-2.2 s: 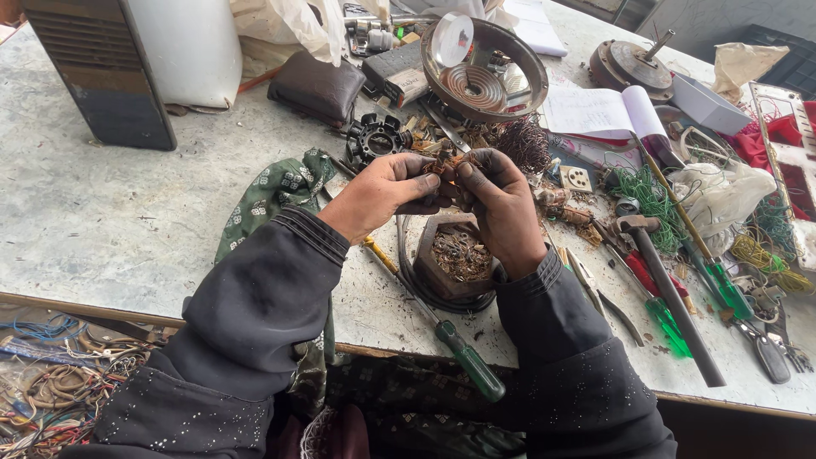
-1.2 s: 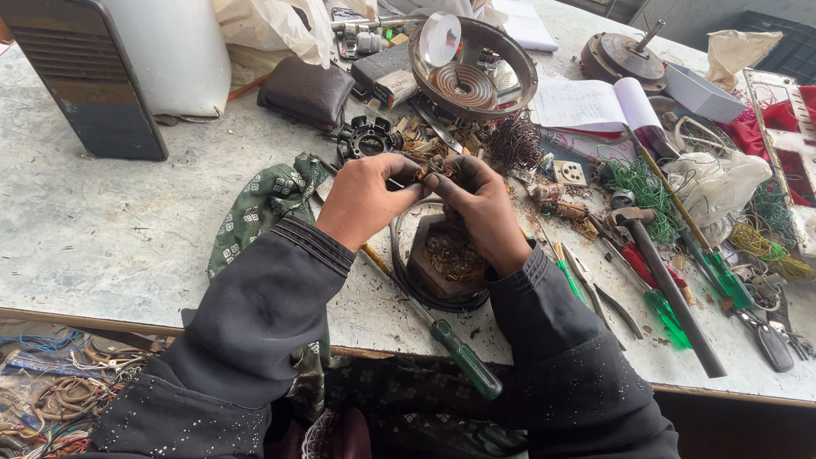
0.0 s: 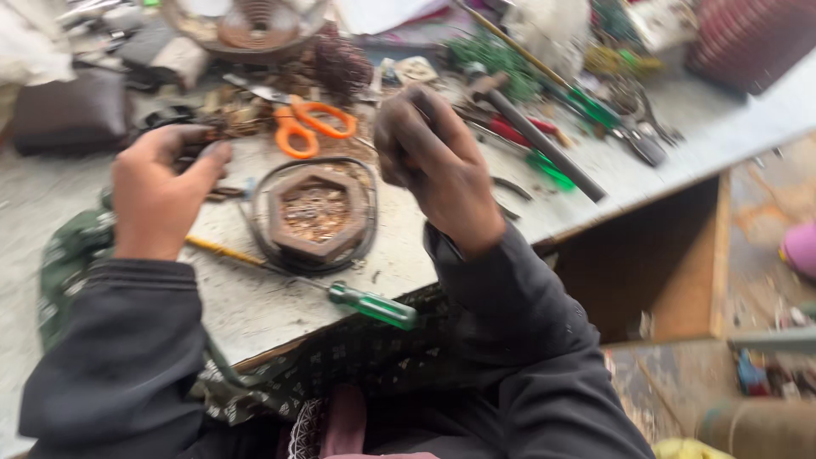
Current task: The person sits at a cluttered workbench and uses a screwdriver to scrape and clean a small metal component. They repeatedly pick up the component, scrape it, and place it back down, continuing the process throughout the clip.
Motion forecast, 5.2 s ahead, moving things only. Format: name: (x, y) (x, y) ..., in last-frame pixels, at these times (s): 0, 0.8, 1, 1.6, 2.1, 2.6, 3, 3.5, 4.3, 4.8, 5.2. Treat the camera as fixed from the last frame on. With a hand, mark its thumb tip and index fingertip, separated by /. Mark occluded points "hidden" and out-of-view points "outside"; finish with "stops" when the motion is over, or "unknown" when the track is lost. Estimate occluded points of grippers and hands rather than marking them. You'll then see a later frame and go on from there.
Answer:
small rusty metal component: (194, 150) (226, 149) (234, 172) (269, 184) (266, 177) (267, 165) (278, 165) (283, 171) (288, 175) (284, 174) (275, 167)
left hand: (224, 151)/(215, 136) (246, 142)/(240, 134) (256, 171)/(249, 156) (273, 200)/(269, 173) (278, 183)/(274, 170) (265, 169)/(263, 149) (266, 166)/(273, 141) (281, 180)/(277, 155) (285, 190)/(282, 159) (279, 181)/(276, 156) (270, 170)/(270, 142)
right hand: (408, 118)/(398, 124) (572, 230)/(569, 232) (585, 235)/(586, 235) (516, 279)/(512, 260) (285, 195)/(279, 173) (286, 181)/(285, 175) (299, 168)/(294, 163) (297, 187)/(294, 179) (304, 184)/(293, 177) (307, 179)/(291, 169) (297, 177)/(290, 168)

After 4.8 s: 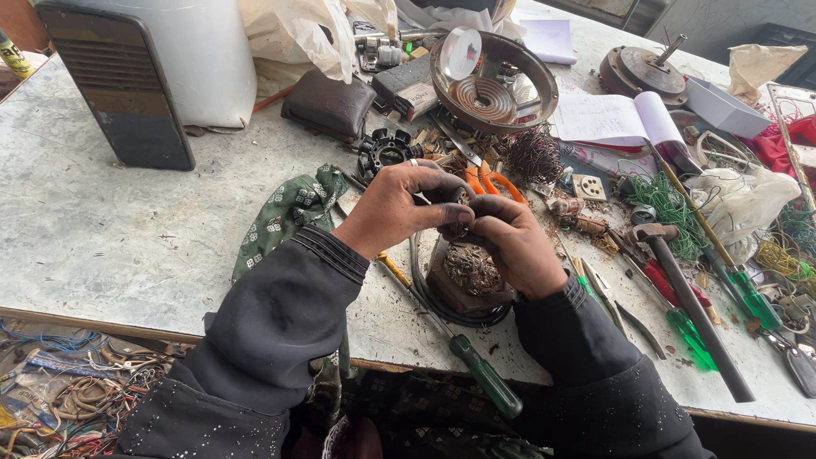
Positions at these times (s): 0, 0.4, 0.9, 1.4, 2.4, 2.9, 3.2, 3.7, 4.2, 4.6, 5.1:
small rusty metal component: (459, 210) (456, 202) (457, 201) (465, 192) (475, 189) (476, 188) (473, 187) (467, 191) (464, 193) (463, 195) (445, 184)
left hand: (464, 219)/(465, 195) (460, 207)/(465, 180) (462, 210)/(466, 184) (450, 193)/(462, 174) (466, 216)/(470, 197) (464, 215)/(461, 197) (460, 209)/(461, 197) (460, 212)/(463, 199) (459, 212)/(448, 203) (457, 208)/(459, 206) (453, 197)/(450, 186)
right hand: (472, 220)/(458, 204) (468, 216)/(461, 205) (468, 209)/(468, 203) (483, 196)/(481, 188) (483, 200)/(493, 185) (479, 202)/(479, 196) (484, 204)/(479, 197) (474, 204)/(473, 201) (472, 206)/(474, 200) (472, 203)/(468, 202) (493, 196)/(489, 174)

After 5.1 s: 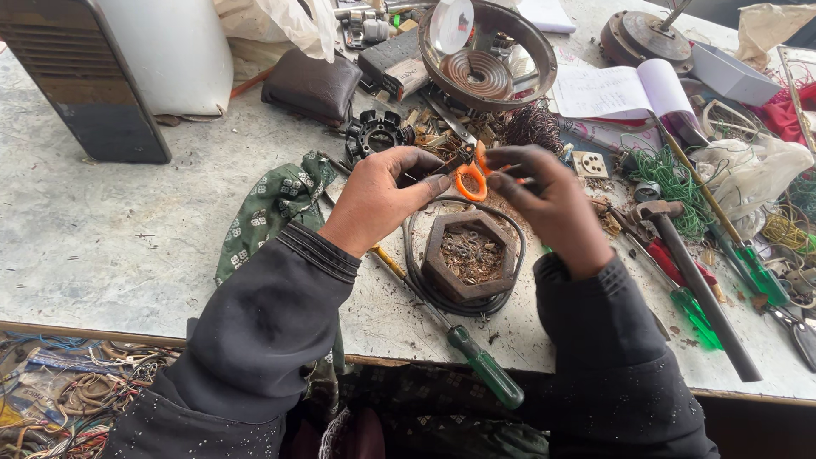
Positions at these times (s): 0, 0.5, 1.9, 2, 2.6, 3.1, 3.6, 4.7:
small rusty metal component: (437, 170) (455, 203) (440, 217) (439, 215) (438, 219) stops
small green-handled screwdriver: hidden hidden (510, 233) (499, 227) (494, 223) (503, 226) stops
left hand: (447, 184)/(444, 171) (447, 213)/(448, 195) (439, 226)/(443, 212) (440, 226)/(437, 211) (437, 230)/(435, 216) (437, 230)/(436, 213) stops
right hand: (489, 181)/(485, 157) (549, 229)/(558, 217) (512, 244)/(485, 226) (513, 241)/(490, 224) (511, 239)/(490, 222) (511, 239)/(491, 221) (513, 241)/(494, 224) (503, 239)/(487, 220)

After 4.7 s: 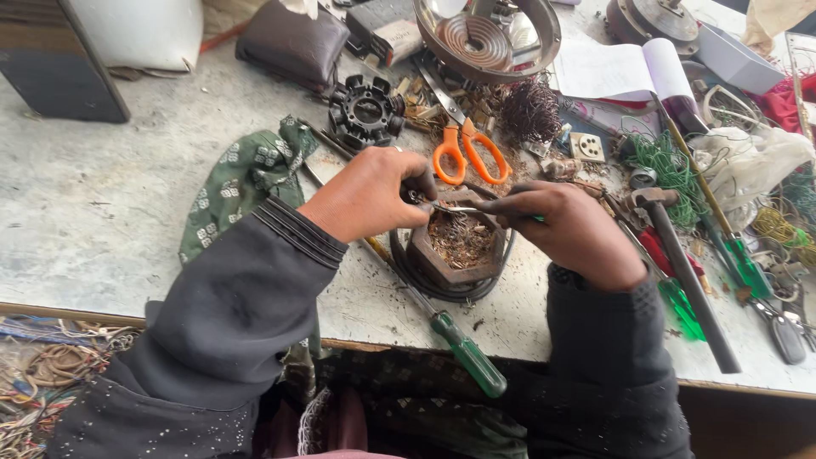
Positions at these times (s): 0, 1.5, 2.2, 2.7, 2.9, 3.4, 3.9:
small rusty metal component: (425, 201) (428, 201) (425, 203) (427, 204) (424, 201) (435, 196) (439, 193)
small green-handled screwdriver: (500, 213) (495, 212) (489, 216) (488, 218) (487, 219) (506, 216) (557, 212)
left hand: (423, 213)/(428, 191) (425, 214)/(427, 193) (425, 213)/(427, 196) (425, 216)/(427, 196) (427, 215)/(426, 195) (437, 209)/(441, 188) (450, 195)/(456, 167)
right hand: (497, 225)/(482, 204) (500, 226)/(480, 208) (492, 231)/(475, 211) (489, 229)/(474, 210) (487, 230)/(468, 206) (500, 222)/(485, 185) (576, 182)/(556, 146)

